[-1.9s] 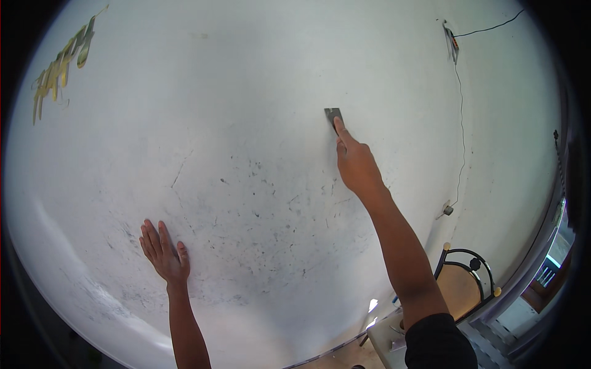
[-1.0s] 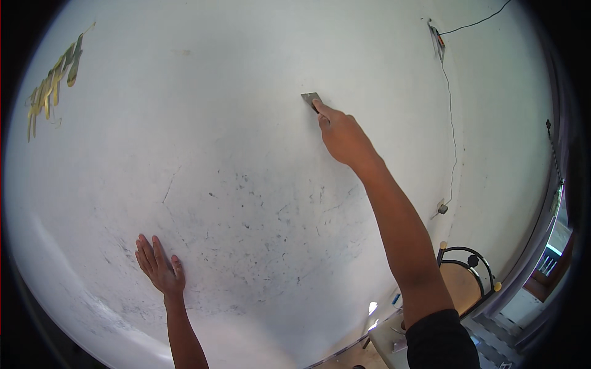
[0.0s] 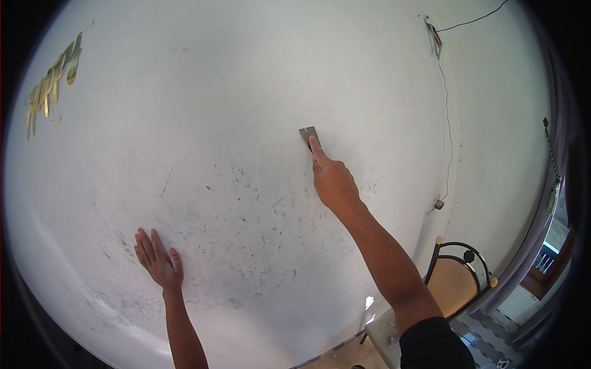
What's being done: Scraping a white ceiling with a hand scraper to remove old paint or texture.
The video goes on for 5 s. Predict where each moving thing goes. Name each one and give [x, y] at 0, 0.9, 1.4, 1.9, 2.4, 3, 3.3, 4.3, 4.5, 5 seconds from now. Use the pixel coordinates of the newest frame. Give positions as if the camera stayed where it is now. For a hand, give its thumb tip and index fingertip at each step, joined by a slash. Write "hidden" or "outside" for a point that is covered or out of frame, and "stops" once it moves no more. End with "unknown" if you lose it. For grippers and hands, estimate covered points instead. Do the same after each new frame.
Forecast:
metal hand scraper: [309, 137] [308, 136] [307, 138] [308, 113] [307, 125] [308, 125] [308, 137] [304, 144] stops
right hand: [314, 160]/[313, 137] [315, 157]/[315, 139] [311, 158]/[313, 140] [312, 135]/[313, 118] [314, 151]/[313, 130] [317, 150]/[314, 132] [318, 161]/[313, 141] [312, 174]/[305, 152] stops

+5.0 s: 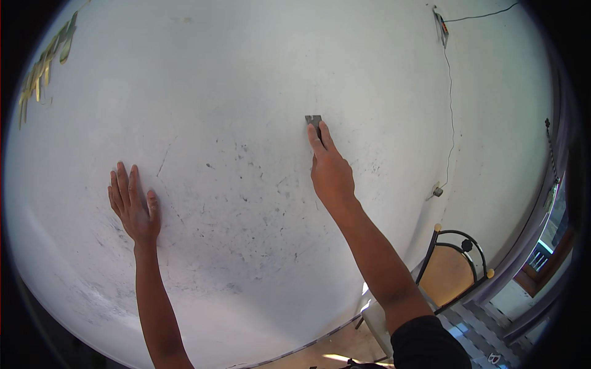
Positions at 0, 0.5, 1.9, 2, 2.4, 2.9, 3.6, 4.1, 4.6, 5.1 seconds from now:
metal hand scraper: [314, 123] [314, 116] [313, 71] [313, 78] [314, 88] [313, 105] [316, 78] [313, 70] [309, 70] [308, 84]
right hand: [320, 151]/[313, 129] [320, 145]/[314, 122] [325, 92]/[314, 74] [325, 102]/[314, 83] [325, 112]/[315, 93] [322, 137]/[314, 114] [323, 106]/[317, 84] [321, 93]/[313, 74] [321, 90]/[313, 72] [317, 109]/[309, 87]

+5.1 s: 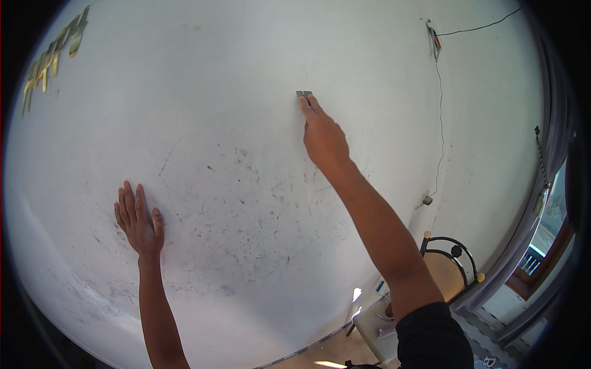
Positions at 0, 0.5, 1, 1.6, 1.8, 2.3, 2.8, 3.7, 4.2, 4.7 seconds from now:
metal hand scraper: [305, 96] [304, 119] [305, 133] [311, 78] [305, 88] [303, 88] [301, 99] [310, 195] [307, 187] [309, 150]
right hand: [312, 120]/[305, 99] [309, 150]/[304, 125] [308, 160]/[304, 137] [320, 103]/[313, 84] [314, 112]/[306, 95] [309, 110]/[303, 91] [306, 120]/[302, 107] [311, 215]/[309, 197] [308, 210]/[306, 191] [307, 178]/[308, 160]

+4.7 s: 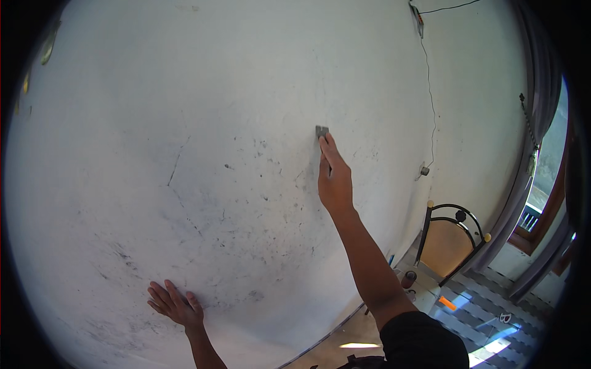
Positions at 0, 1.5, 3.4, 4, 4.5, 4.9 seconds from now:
metal hand scraper: [322, 133] [197, 18] [204, 8] [185, 29] [202, 4] [199, 18]
left hand: [187, 293]/[163, 280] [144, 299]/[124, 287] [149, 299]/[130, 285] stops
right hand: [324, 162]/[323, 143] [210, 36]/[208, 26] [212, 23]/[210, 12] [195, 42]/[190, 29] [212, 15]/[211, 11] [210, 29]/[208, 17]

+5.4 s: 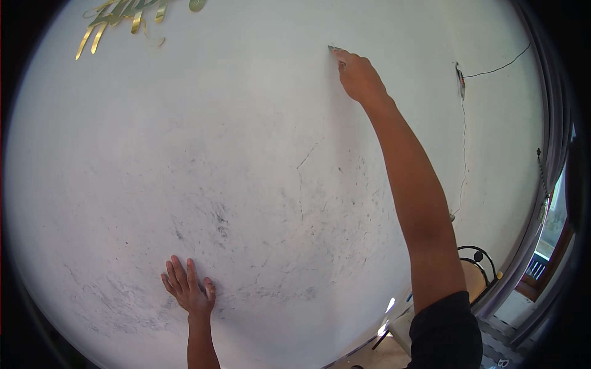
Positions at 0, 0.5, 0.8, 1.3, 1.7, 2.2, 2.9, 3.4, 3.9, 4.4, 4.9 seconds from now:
metal hand scraper: [332, 49] [335, 51] [336, 54] [336, 50] [339, 52] [335, 50] [337, 52] [339, 58] [342, 59] [343, 55] [339, 64]
right hand: [343, 63]/[338, 55] [346, 64]/[341, 56] [346, 66]/[341, 58] [346, 63]/[342, 55] [348, 63]/[343, 53] [345, 60]/[341, 53] [347, 64]/[342, 56] [347, 73]/[344, 64] [350, 67]/[346, 63] [350, 70]/[347, 60] [346, 78]/[345, 66]

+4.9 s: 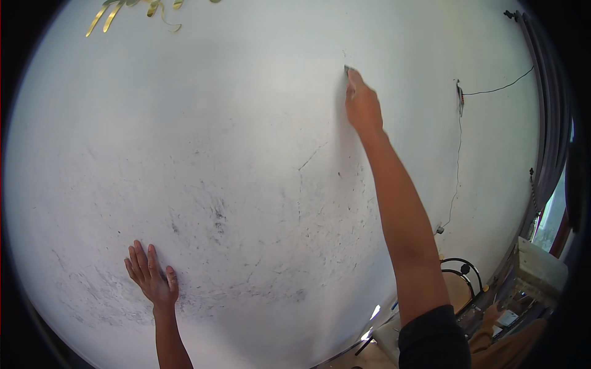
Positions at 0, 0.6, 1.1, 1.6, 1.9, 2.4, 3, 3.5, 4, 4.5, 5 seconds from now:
metal hand scraper: [347, 71] [346, 82] [338, 116] [321, 182] [303, 231] [251, 248] [198, 263] [170, 246] [148, 231] [147, 242] [146, 241]
left hand: [166, 266]/[147, 245] [169, 265]/[151, 245] [167, 265]/[149, 245] [167, 267]/[147, 247] [164, 272]/[145, 251] [131, 288]/[114, 270] stops
right hand: [352, 85]/[352, 74] [352, 96]/[351, 81] [341, 144]/[340, 119] [324, 208]/[320, 183] [308, 251]/[301, 231] [254, 268]/[255, 241] [205, 283]/[199, 255] [179, 268]/[168, 241] [157, 261]/[144, 236] [155, 270]/[142, 245] [154, 268]/[142, 244]

